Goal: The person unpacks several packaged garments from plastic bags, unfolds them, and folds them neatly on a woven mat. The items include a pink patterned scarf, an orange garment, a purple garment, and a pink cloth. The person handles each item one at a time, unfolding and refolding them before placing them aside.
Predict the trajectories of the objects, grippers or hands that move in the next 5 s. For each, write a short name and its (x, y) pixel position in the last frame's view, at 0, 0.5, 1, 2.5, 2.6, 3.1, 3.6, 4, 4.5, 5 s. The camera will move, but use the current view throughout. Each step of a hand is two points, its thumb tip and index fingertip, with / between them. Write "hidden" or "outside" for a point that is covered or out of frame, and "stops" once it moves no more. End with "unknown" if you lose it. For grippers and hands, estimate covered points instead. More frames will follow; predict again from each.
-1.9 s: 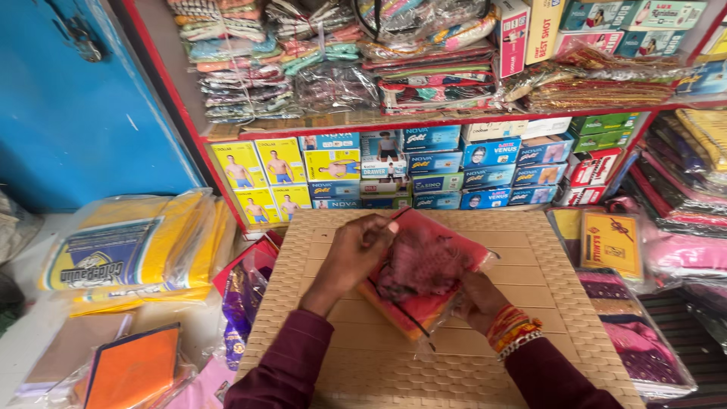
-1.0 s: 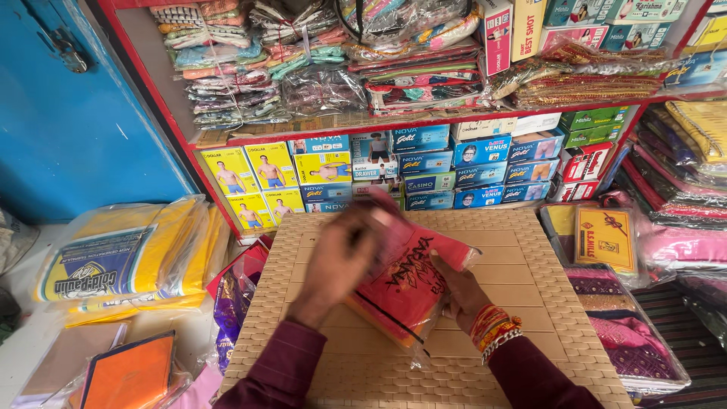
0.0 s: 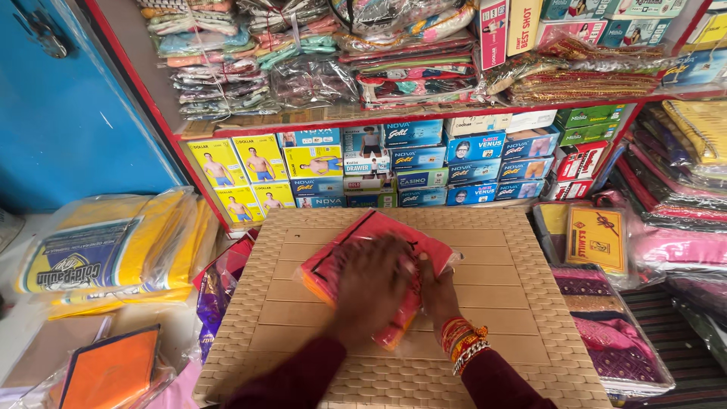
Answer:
red and orange fabric packet: (378, 275) (375, 281) (374, 283) (384, 275) (381, 270) (381, 272) (378, 235) (386, 233) (379, 237) (363, 271)
pink patterned cloth: (369, 261) (381, 259) (355, 233) (309, 264) (353, 277) (333, 220) (305, 175) (393, 221) (385, 235) (313, 283)
left hand: (408, 268)/(402, 248) (431, 269)/(428, 244) (401, 229)/(398, 224) (351, 254)/(349, 249) (400, 289)/(395, 268) (338, 222)/(333, 221) (302, 190)/(304, 164) (421, 252)/(424, 228) (408, 259)/(415, 243) (316, 252)/(312, 248)
right hand: (425, 258)/(428, 262) (424, 258)/(428, 261) (423, 258)/(439, 267) (428, 255)/(428, 258) (429, 256)/(430, 267) (423, 253)/(424, 253) (410, 260)/(419, 229) (428, 277)/(427, 259) (419, 285)/(419, 246) (406, 302)/(377, 274)

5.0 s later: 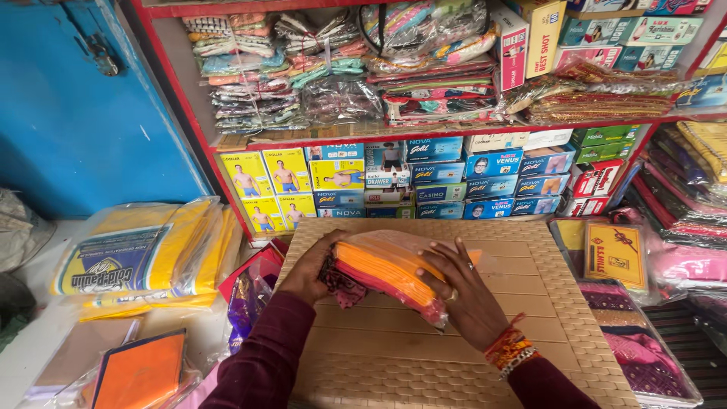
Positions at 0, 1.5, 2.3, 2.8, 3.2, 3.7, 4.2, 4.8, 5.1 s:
red and orange fabric packet: (398, 270) (396, 293) (404, 296) (396, 293) (399, 292) (407, 288) (399, 294) (412, 257) (412, 256)
pink patterned cloth: (343, 284) (397, 273) (385, 233) (387, 295) (379, 277) (356, 252) (346, 257) (337, 240) (334, 238)
left hand: (352, 253)/(348, 249) (437, 300)/(438, 268) (415, 231)/(403, 235) (419, 322)/(429, 288) (414, 272)/(405, 256) (359, 263)/(353, 248) (372, 279)/(359, 269) (368, 243)/(376, 241) (354, 231)/(358, 234)
right hand: (440, 300)/(415, 272) (453, 277)/(453, 262) (452, 278)/(460, 256) (450, 279)/(456, 274) (450, 278)/(452, 275) (443, 267)/(482, 253) (436, 273)/(456, 266) (461, 230)/(446, 227) (449, 233)/(446, 232)

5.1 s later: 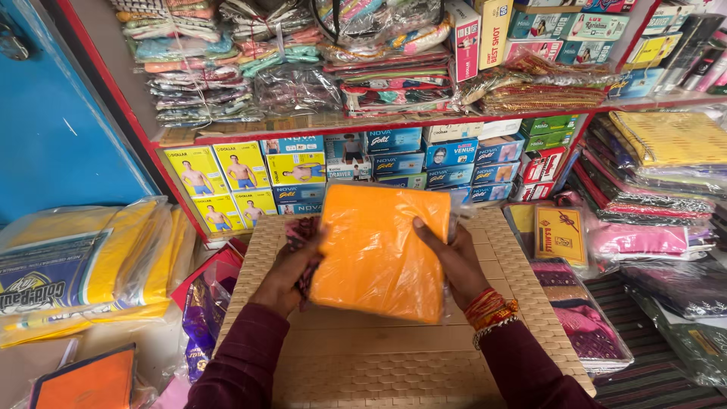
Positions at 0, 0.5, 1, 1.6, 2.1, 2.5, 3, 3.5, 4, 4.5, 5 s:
red and orange fabric packet: (381, 251) (386, 256) (372, 251) (386, 258) (387, 258) (409, 252) (404, 257) (406, 234) (405, 237) (402, 233) (415, 243)
pink patterned cloth: (300, 236) (361, 217) (375, 224) (345, 212) (309, 214) (336, 207) (334, 211) (333, 265) (320, 217) (312, 215) (291, 208)
left hand: (321, 229)/(325, 231) (387, 228)/(383, 202) (396, 231)/(394, 209) (357, 213)/(351, 188) (297, 209)/(299, 192) (345, 206)/(349, 202) (342, 205)/(348, 204) (347, 227)/(355, 219) (331, 208)/(324, 198) (322, 212)/(311, 207) (313, 202)/(296, 194)
right hand: (417, 226)/(413, 225) (397, 251)/(399, 236) (393, 255)/(401, 229) (401, 248)/(404, 228) (410, 244)/(409, 232) (445, 214)/(442, 229) (440, 214)/(429, 213) (463, 219)/(442, 220) (433, 231)/(420, 221) (418, 235)/(407, 223) (438, 233)/(428, 226)

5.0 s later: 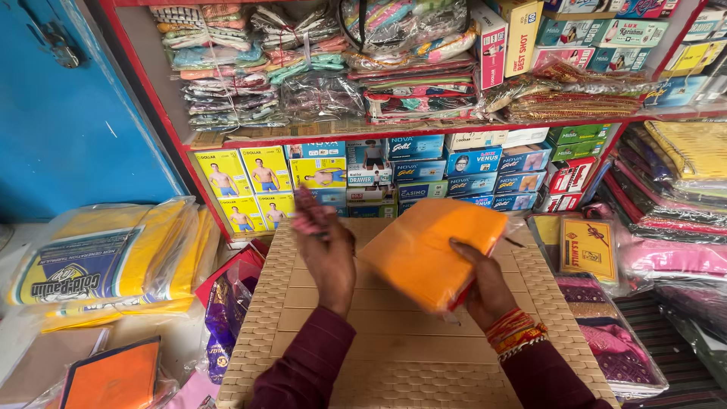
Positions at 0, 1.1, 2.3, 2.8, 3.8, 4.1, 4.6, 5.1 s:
red and orange fabric packet: (434, 252) (413, 269) (411, 260) (417, 249) (454, 269) (505, 244) (446, 298) (433, 297)
pink patterned cloth: (310, 214) (384, 244) (405, 273) (404, 279) (379, 315) (352, 260) (377, 246) (397, 303)
left hand: (332, 208)/(315, 200) (395, 243)/(386, 223) (419, 285)/(406, 253) (446, 303)/(448, 252) (396, 258)/(402, 252) (335, 226)/(336, 222) (391, 241)/(388, 219) (432, 328)/(432, 288)
right hand: (458, 243)/(447, 236) (437, 240)/(422, 235) (442, 235)/(430, 232) (458, 224)/(439, 225) (512, 254)/(490, 248) (516, 254)/(533, 232) (447, 359)/(429, 322) (468, 284)/(462, 261)

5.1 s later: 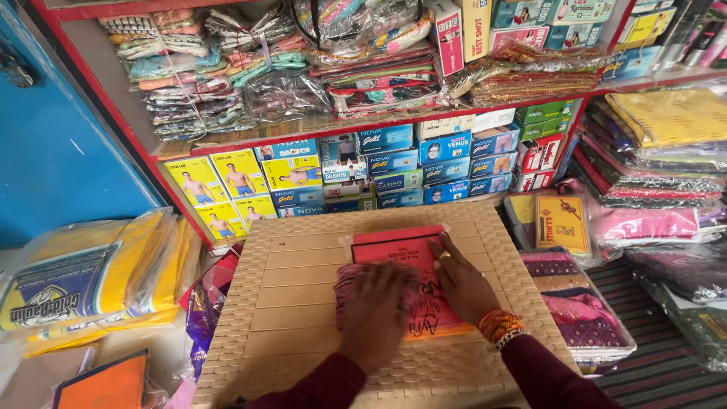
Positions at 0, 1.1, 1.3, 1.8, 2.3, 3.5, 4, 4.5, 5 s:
red and orange fabric packet: (407, 282) (410, 284) (410, 287) (415, 291) (457, 280) (557, 287) (575, 294) (575, 294) hidden
pink patterned cloth: (369, 290) (387, 248) (397, 276) (354, 279) (387, 276) (484, 268) (438, 262) (325, 239) (258, 240)
left hand: (404, 311)/(402, 272) (433, 256)/(426, 235) (444, 304)/(444, 266) (361, 287)/(352, 265) (409, 276)/(399, 266) (496, 271)/(477, 259) (426, 247)/(426, 244) (294, 211)/(308, 200) (216, 215)/(238, 209)
right hand: (438, 266)/(433, 245) (445, 266)/(445, 241) (453, 266)/(449, 245) (439, 271)/(461, 279) (483, 265)/(500, 249) (584, 293)/(579, 303) (498, 240)/(486, 235) (347, 244)/(345, 223) (272, 243)/(272, 219)

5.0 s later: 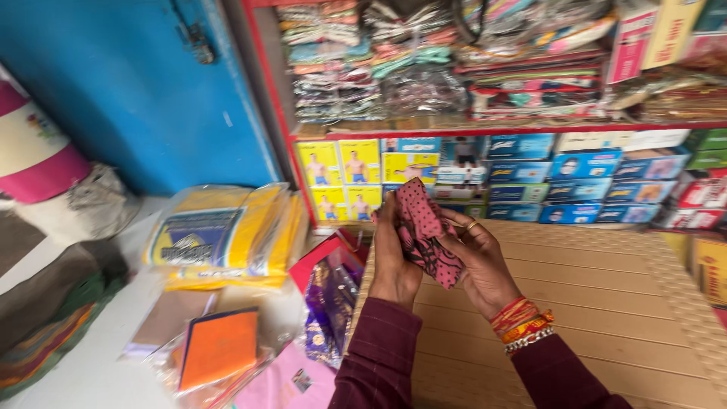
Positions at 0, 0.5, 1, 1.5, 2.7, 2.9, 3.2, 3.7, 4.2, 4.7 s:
pink patterned cloth: (425, 231) (300, 258) (230, 326) outside (229, 404) (237, 394) (232, 390) (232, 331) (277, 296) (420, 267)
orange and purple fabric packet: (220, 348) (220, 348) (220, 348) (220, 348) (220, 348) (233, 328) (230, 328) (233, 293) (336, 227) (537, 252)
left hand: (389, 200)/(408, 197) (281, 228)/(282, 221) (199, 293)/(203, 293) (273, 402)/outside (256, 356)/(248, 344) (268, 346)/(249, 328) (254, 348)/(250, 340) (213, 310)/(218, 312) (250, 225)/(261, 248) (445, 233)/(424, 208)
right hand: (443, 237)/(439, 213) (324, 266)/(322, 251) (277, 278)/(276, 278) (262, 281)/(261, 281) (265, 288)/(266, 287) (264, 293)/(265, 290) (262, 292)/(265, 290) (275, 288)/(279, 293) (362, 244)/(360, 232) (621, 253)/(550, 237)

